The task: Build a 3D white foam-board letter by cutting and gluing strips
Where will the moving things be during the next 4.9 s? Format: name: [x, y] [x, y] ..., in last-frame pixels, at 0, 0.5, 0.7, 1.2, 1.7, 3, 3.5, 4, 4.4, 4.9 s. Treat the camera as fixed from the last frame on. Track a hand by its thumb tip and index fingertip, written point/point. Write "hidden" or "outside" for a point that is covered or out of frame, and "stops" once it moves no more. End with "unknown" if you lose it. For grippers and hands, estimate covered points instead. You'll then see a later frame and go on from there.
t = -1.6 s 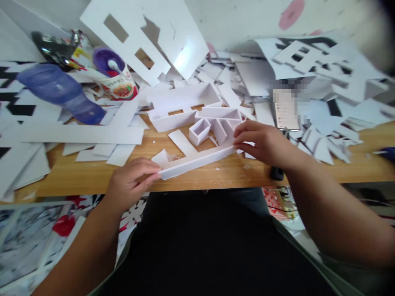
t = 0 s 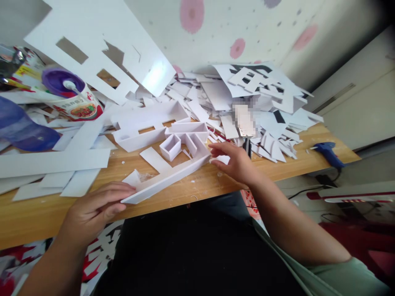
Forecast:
left hand: [125, 201]/[133, 197] [123, 196]/[134, 195] [124, 197]/[134, 196] [124, 197]/[134, 197] [126, 199]/[137, 195] [125, 201]/[135, 197] [127, 202]/[135, 198] [124, 205]/[133, 203] stops
right hand: [214, 161]/[208, 146] [214, 164]/[205, 158] [215, 166]/[204, 159] [212, 166]/[212, 145] [211, 161]/[206, 153] [214, 162]/[206, 159] [216, 160]/[212, 152] [212, 163]/[206, 159] [211, 163]/[208, 160] [211, 164]/[210, 165]

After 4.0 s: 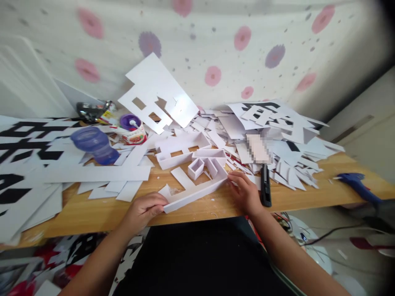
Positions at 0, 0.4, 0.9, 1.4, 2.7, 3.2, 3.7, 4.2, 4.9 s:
3D white foam-board letter: [193, 169] [193, 168] [191, 170] [192, 170] [191, 169] [191, 169] [191, 169] [190, 168] [187, 149]
left hand: [165, 207]/[168, 209] [166, 209]/[169, 209] [165, 209]/[169, 210] [161, 207]/[167, 205] [141, 188]/[144, 190] [143, 189]/[144, 189] [159, 174]/[160, 166] [174, 158]/[172, 161] [174, 150]/[170, 156]
right hand: [230, 182]/[225, 178] [230, 182]/[227, 179] [229, 183]/[229, 184] [238, 180]/[233, 179] [238, 179]/[241, 184] [238, 176]/[237, 180] [239, 179]/[235, 181] [243, 181]/[240, 181] [253, 182]/[248, 181]

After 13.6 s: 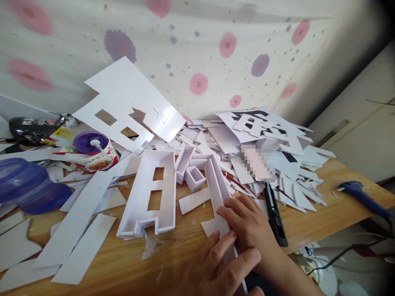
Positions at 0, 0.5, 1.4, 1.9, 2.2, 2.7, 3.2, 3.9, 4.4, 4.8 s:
black utility knife: [275, 215] [275, 215] [275, 215] [275, 215] [275, 215] [275, 215] [275, 215] [275, 215] [351, 192] [228, 174]
left hand: [255, 290]/[249, 257] [255, 288]/[263, 283] [253, 276]/[248, 283] [258, 286]/[243, 279] outside/[246, 275] outside/[240, 278] outside/[244, 273] [257, 278]/[241, 274] [262, 285]/[243, 273] outside/[246, 269]
right hand: [222, 217]/[217, 216] [220, 219]/[216, 216] [221, 201]/[211, 196] [219, 202]/[210, 197] [223, 201]/[211, 197] [222, 201]/[209, 196] [224, 202]/[210, 196] [295, 210]/[265, 197] [316, 189]/[337, 184] [212, 181]/[221, 178]

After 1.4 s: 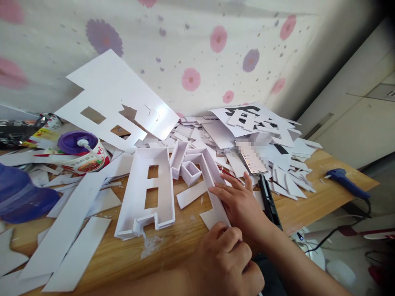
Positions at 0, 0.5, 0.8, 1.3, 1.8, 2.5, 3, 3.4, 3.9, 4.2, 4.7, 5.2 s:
black utility knife: [269, 203] [269, 203] [269, 203] [269, 203] [269, 203] [269, 203] [339, 175] [225, 167] [215, 171] [211, 169] [210, 165] [273, 155]
left hand: [252, 263]/[248, 270] [257, 272]/[243, 267] [265, 291]/[245, 262] [259, 293]/[240, 267] [264, 289]/[244, 261] [256, 264]/[240, 262] [261, 271]/[243, 261] outside/[246, 257] outside/[253, 254] outside/[251, 255] outside/[252, 257] outside/[251, 258]
right hand: [218, 195]/[208, 191] [217, 195]/[207, 191] [221, 195]/[208, 191] [220, 194]/[207, 190] [221, 195]/[207, 190] [288, 198]/[261, 189] [308, 175]/[326, 169] [209, 174]/[218, 172] [203, 178]/[209, 175] [201, 178]/[207, 175] [200, 175]/[208, 171] [241, 168]/[245, 163]

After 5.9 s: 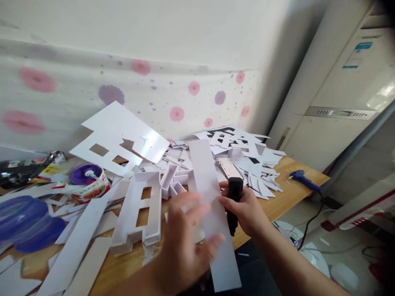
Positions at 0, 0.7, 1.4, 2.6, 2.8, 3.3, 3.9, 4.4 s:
long white foam-board strip: [213, 210] [188, 218] [196, 222] [198, 219] [188, 215] [195, 223] [188, 252] [167, 290]
black utility knife: [234, 201] [276, 197] [245, 209] [258, 205] [283, 194] [238, 169] [225, 195] [231, 216]
left hand: [218, 231]/[208, 204] [192, 201]/[196, 202] [202, 205]/[210, 215] [204, 211]/[209, 215] [191, 204]/[198, 208] [202, 212]/[207, 206] [200, 230]/[208, 220] outside/[193, 278]
right hand: [218, 197]/[218, 187] [283, 199]/[264, 176] [253, 220]/[248, 206] [268, 215]/[263, 202] [285, 197]/[287, 192] [231, 182]/[220, 173] [215, 205]/[212, 202] [226, 226]/[216, 226]

